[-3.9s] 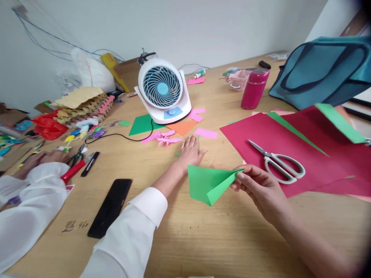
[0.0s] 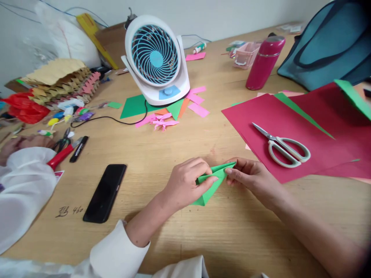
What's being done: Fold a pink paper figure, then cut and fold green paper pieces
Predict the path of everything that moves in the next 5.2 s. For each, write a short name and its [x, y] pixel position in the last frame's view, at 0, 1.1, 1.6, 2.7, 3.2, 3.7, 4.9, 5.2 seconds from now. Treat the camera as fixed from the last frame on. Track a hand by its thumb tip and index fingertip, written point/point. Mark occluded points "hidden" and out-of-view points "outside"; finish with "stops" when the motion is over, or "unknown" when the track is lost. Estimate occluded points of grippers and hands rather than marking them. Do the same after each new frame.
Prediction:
large folded green paper: [212, 182] [214, 182] [211, 179] [205, 179] [205, 183] [205, 185] [193, 178] [193, 177]
left hand: [216, 178]/[210, 180] [213, 178]/[208, 182] [208, 172]/[205, 176] [203, 170]/[198, 173] [205, 174]/[202, 172] [204, 177]/[200, 171] [222, 211]/[215, 180] [222, 213]/[215, 180]
right hand: [223, 170]/[224, 171] [231, 163]/[232, 166] [232, 161]/[232, 166] [230, 173]/[219, 175] [230, 179]/[215, 179] [230, 180]/[216, 181] [226, 188]/[219, 187] [225, 188]/[218, 187]

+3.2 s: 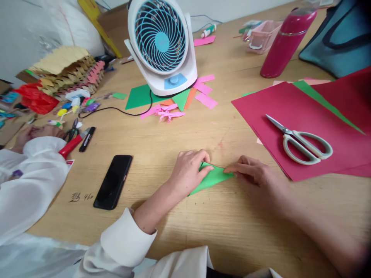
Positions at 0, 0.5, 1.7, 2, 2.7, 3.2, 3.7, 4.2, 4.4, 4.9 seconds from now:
large folded green paper: [211, 177] [211, 179] [198, 171] [199, 171] [199, 171] [199, 172] [199, 173] [204, 174] [205, 175] [207, 178]
left hand: [211, 168]/[208, 165] [210, 170]/[207, 164] [228, 205]/[221, 174] [228, 207]/[221, 174] [233, 216]/[222, 174] [235, 218]/[222, 175] [237, 221]/[222, 176] [227, 223]/[215, 180] [219, 226]/[208, 183] [207, 210]/[199, 186]
right hand: [238, 173]/[222, 173] [238, 175]/[223, 175] [233, 182]/[225, 181] [232, 183]/[225, 181] [235, 187]/[224, 180] [233, 197]/[225, 180] [232, 199]/[223, 179] [233, 199]/[221, 184] [233, 200]/[224, 182] [236, 197]/[237, 174]

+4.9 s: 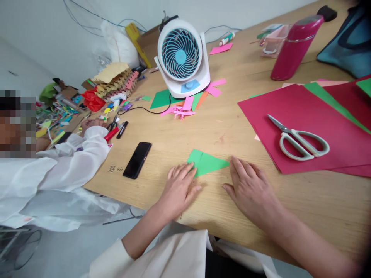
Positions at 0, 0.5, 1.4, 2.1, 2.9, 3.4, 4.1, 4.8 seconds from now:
large folded green paper: [205, 163] [207, 161] [209, 164] [206, 167] [219, 163] [221, 134] stops
left hand: [201, 186]/[198, 169] [200, 169]/[191, 153] [206, 167]/[194, 156] [203, 177]/[191, 157] [215, 165]/[210, 162] [216, 144]/[215, 146] [209, 136]/[202, 142] [214, 142]/[206, 148]
right hand: [227, 180]/[231, 163] [232, 180]/[229, 161] [244, 180]/[237, 167] [243, 176]/[236, 169] [226, 172]/[222, 164] [217, 137]/[219, 142] [211, 150]/[225, 158] [211, 150]/[223, 157]

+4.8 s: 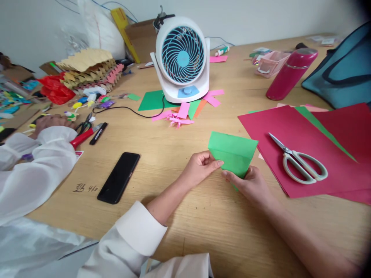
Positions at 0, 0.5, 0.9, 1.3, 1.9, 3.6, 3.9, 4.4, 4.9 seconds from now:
large folded green paper: [232, 156] [227, 151] [219, 144] [216, 145] [223, 164] [222, 153] [237, 158] [246, 157] [240, 160]
left hand: [226, 164]/[213, 167] [220, 157]/[209, 163] [204, 142]/[194, 150] [198, 139]/[196, 148] [213, 151]/[210, 163] [211, 154]/[217, 151] [227, 166]/[232, 149] [234, 170]/[224, 161] [232, 166]/[219, 173]
right hand: [221, 172]/[234, 181] [223, 171]/[228, 176] [222, 173]/[230, 180] [220, 175]/[233, 186] [225, 169]/[225, 173] unknown

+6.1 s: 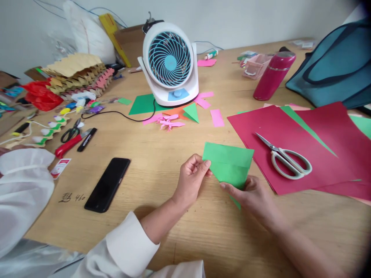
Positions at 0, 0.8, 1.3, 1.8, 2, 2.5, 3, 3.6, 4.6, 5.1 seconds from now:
large folded green paper: [229, 166] [219, 171] [223, 171] [223, 164] [219, 164] [204, 148] [193, 144] [199, 150] [203, 154] [203, 154]
white-handled scissors: [282, 157] [282, 157] [282, 157] [282, 157] [281, 156] [259, 164] [237, 196] [233, 195] stops
left hand: [212, 162]/[205, 170] [205, 155]/[197, 165] [201, 157]/[198, 162] [210, 163]/[212, 163] [206, 161]/[210, 159] [194, 152]/[197, 141] [183, 150]/[186, 132] [192, 155]/[195, 138] [198, 160]/[204, 146] [200, 161]/[203, 143]
right hand: [219, 184]/[230, 192] [224, 190]/[225, 188] [223, 184]/[239, 196] [265, 162]/[262, 161] [281, 161]/[280, 157] [257, 169]/[253, 165] [241, 205]/[236, 210] [234, 194]/[232, 209] [233, 200]/[228, 208] [231, 199]/[228, 209]

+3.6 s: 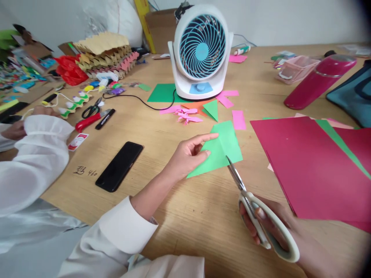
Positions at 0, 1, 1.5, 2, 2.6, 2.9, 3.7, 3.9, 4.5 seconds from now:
large folded green paper: [219, 150] [222, 155] [223, 155] [222, 155] [221, 156] [220, 154] [224, 160] stops
left hand: [210, 154]/[217, 136] [216, 161]/[225, 147] [218, 162]/[224, 144] [218, 162]/[224, 144] [218, 162]/[223, 142] [218, 161]/[221, 139] [223, 167]/[226, 143] [224, 168]/[227, 144] [227, 167]/[228, 144]
right hand: [253, 206]/[245, 221] [250, 212]/[239, 218] [248, 210]/[240, 219] [246, 209]/[240, 219] [244, 208]/[242, 222] [242, 209]/[243, 224] [243, 204]/[242, 220] stops

